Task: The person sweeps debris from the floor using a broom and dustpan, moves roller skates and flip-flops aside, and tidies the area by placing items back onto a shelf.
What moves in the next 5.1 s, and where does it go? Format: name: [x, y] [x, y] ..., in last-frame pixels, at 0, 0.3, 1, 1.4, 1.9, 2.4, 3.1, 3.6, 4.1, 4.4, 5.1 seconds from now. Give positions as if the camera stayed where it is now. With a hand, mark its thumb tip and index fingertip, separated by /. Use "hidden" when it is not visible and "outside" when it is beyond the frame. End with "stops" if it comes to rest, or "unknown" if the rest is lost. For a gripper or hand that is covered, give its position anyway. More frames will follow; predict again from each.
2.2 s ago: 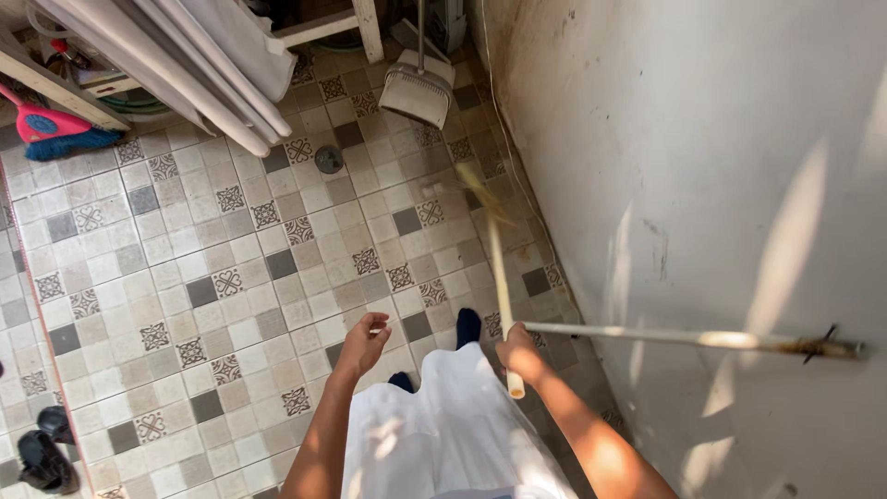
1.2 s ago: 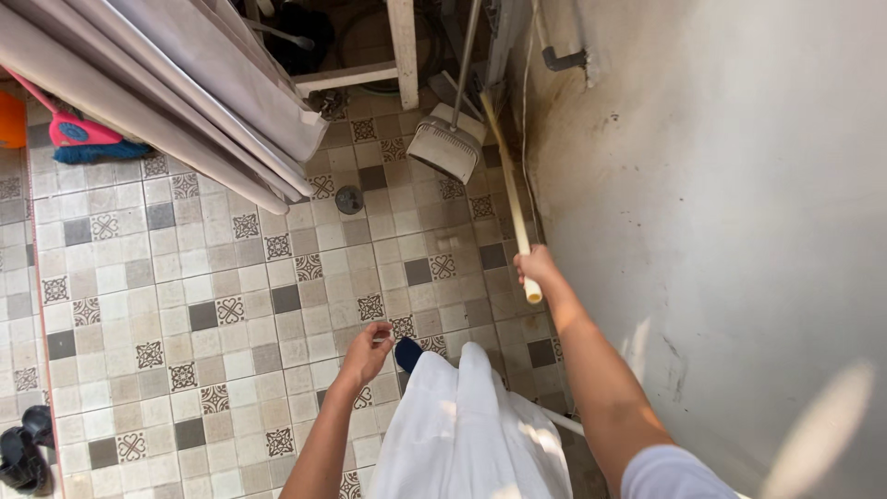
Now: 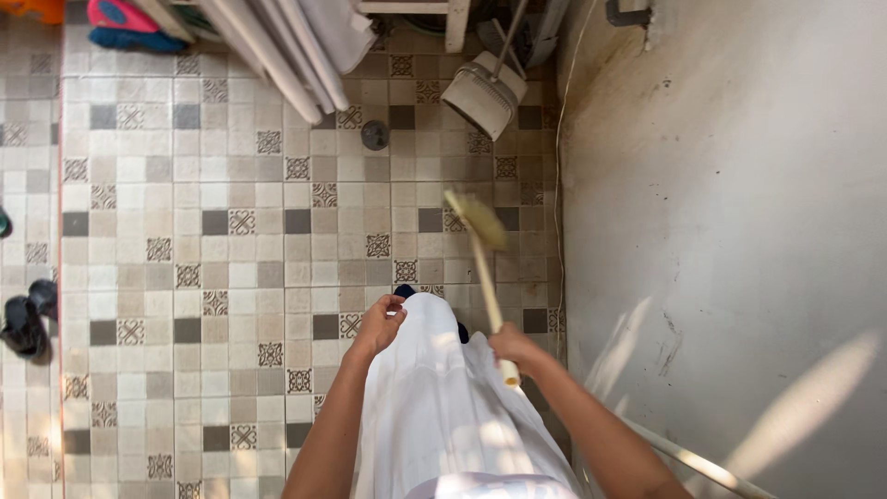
yellow broom: [484, 270] [447, 256] [371, 252] [451, 182] [271, 163] [271, 147] [180, 258] [199, 229] [175, 370] [219, 394] [66, 474]
left hand: [403, 311]/[400, 301] [395, 322]/[393, 311] [371, 317]/[367, 306] [344, 287]/[342, 278] [253, 248]/[253, 240] [232, 281]/[231, 276] [210, 273]/[203, 277] [212, 347]/[227, 344] [206, 409]/[222, 401] [180, 444]/[191, 439] [110, 495]/[127, 488]
right hand: [495, 340]/[499, 340] [495, 331]/[500, 334] [423, 306]/[428, 306] [449, 264]/[457, 260] [330, 219]/[332, 218] [295, 205]/[298, 205] [248, 210]/[253, 207] [222, 185]/[228, 180] [224, 305]/[228, 304] [223, 340]/[222, 334] [115, 413]/[116, 407]

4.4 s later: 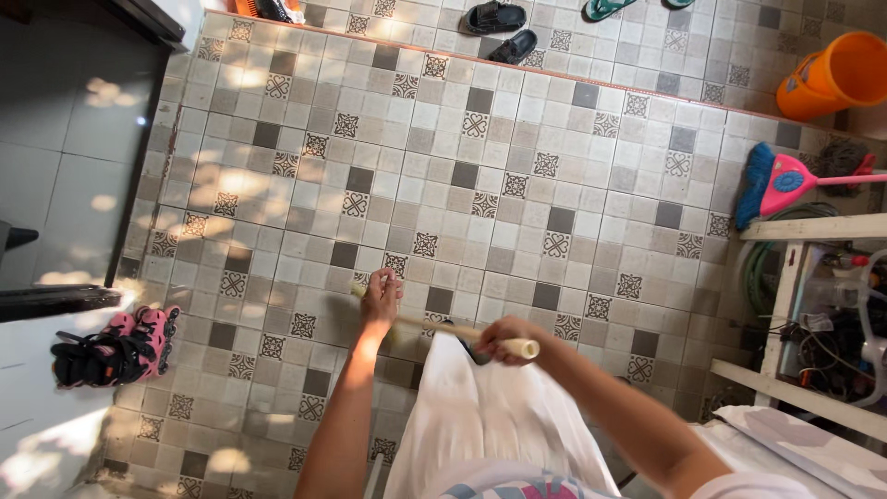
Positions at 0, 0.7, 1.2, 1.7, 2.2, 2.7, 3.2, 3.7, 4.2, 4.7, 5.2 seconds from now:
yellow broom: [432, 326] [394, 183] [453, 73] [364, 1] [512, 11] [562, 143] [555, 59] [667, 130] [678, 58] [754, 201] [778, 42]
left hand: [394, 277]/[393, 274] [365, 210]/[364, 212] [368, 142]/[365, 139] [356, 51]/[357, 50] outside [454, 10]/[458, 13] [459, 5]/[463, 9] [521, 27]/[521, 31] [601, 59]/[601, 59] [651, 89]/[653, 91] [714, 46]/[715, 48]
right hand: [482, 343]/[489, 346] [440, 240]/[445, 241] [484, 114]/[484, 120] [403, 57]/[399, 62] [499, 70]/[500, 77] [496, 169]/[495, 178] [531, 81]/[532, 88] [585, 152]/[583, 157] [637, 100]/[642, 111] [672, 202]/[672, 207] [722, 78]/[722, 85]

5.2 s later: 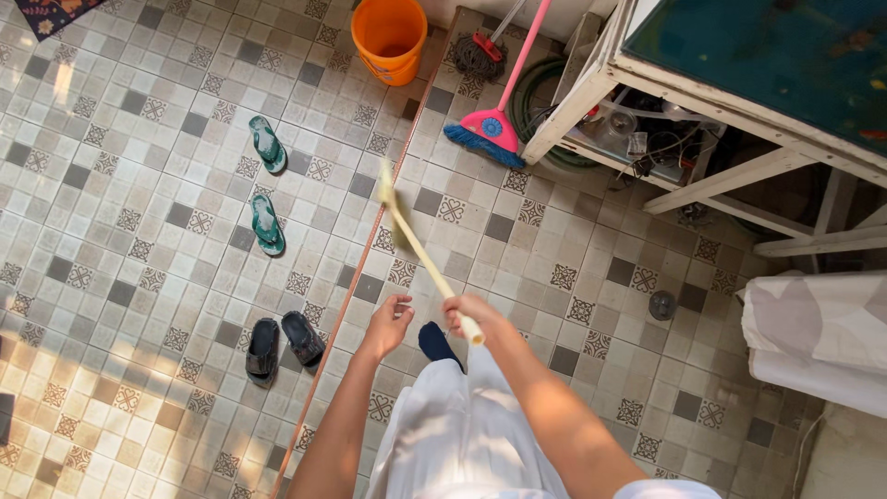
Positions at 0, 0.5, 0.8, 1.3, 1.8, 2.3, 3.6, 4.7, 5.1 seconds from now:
yellow broom: [417, 247] [507, 208] [412, 169] [438, 165] [284, 144] [151, 228] [144, 368] [189, 368] [179, 376]
black slide sandal: [302, 338] [302, 338] [302, 338] [302, 338] [302, 338] [302, 338] [302, 338] [282, 337] [286, 328]
left hand: [411, 311]/[409, 300] [383, 295]/[380, 286] [380, 290]/[376, 283] [386, 237]/[381, 233] [323, 260]/[318, 260] [237, 301]/[234, 302] [280, 325]/[286, 331] [276, 339]/[271, 369] [285, 335]/[281, 362]
right hand: [445, 310]/[452, 311] [496, 281]/[501, 279] [434, 215]/[442, 215] [451, 225]/[456, 222] [338, 181]/[347, 174] [230, 231]/[235, 225] [202, 322]/[199, 317] [252, 339]/[254, 341] [261, 336]/[261, 335]

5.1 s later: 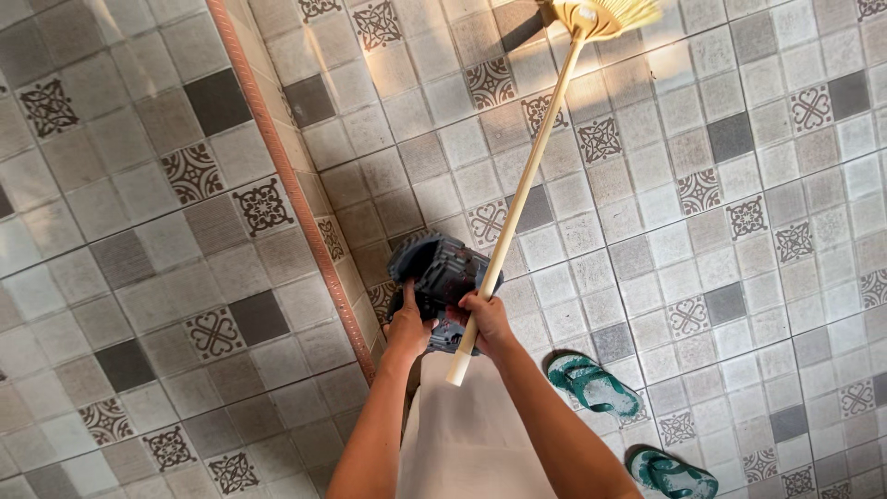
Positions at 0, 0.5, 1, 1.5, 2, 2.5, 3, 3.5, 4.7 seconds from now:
yellow broom: [541, 139] [585, 193] [718, 307] [657, 267] [641, 253] [644, 252] [661, 252] [657, 208] outside
black slide sandal: [437, 268] [432, 298] [525, 318] [536, 312] [540, 287] [540, 288] [540, 282] [529, 218] outside
black slide sandal: [443, 326] [469, 356] [581, 385] [577, 389] [564, 360] [568, 359] [577, 373] [555, 342] outside
green flip-flop: [593, 385] [593, 385] [593, 385] [593, 385] [593, 385] [593, 385] [654, 406] [823, 309] outside
green flip-flop: [672, 474] [672, 474] [672, 474] [672, 474] [672, 476] [568, 431] [637, 447] [814, 382] hidden
left hand: [435, 323]/[409, 278] [447, 336]/[425, 318] [583, 380]/[526, 344] [553, 381]/[538, 337] [549, 347]/[548, 307] [556, 347]/[548, 310] [567, 353]/[546, 306] [566, 320]/[538, 249] outside
right hand: [467, 299]/[467, 301] [544, 342]/[548, 352] [609, 415]/[611, 420] [638, 465]/[631, 457] [647, 453]/[659, 455] [556, 416]/[570, 392] [642, 426]/[641, 417] [848, 369]/[837, 353] unknown

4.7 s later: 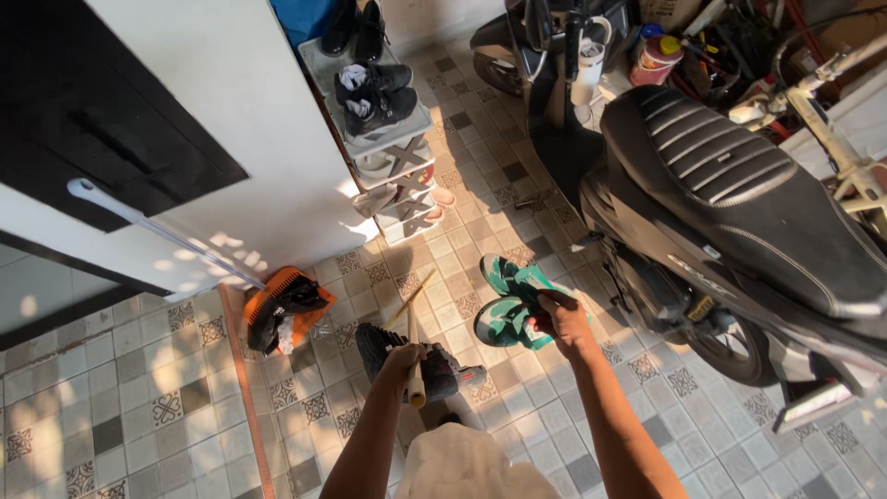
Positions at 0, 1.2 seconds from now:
yellow broom: [412, 330] [392, 199]
black slide sandal: [377, 349] [367, 210]
black slide sandal: [443, 376] [427, 219]
green flip-flop: [521, 281] [422, 81]
green flip-flop: [516, 322] [428, 98]
left hand: [426, 353]/[426, 354] [403, 208]/[407, 211]
right hand: [543, 296]/[536, 291] [439, 72]/[436, 75]

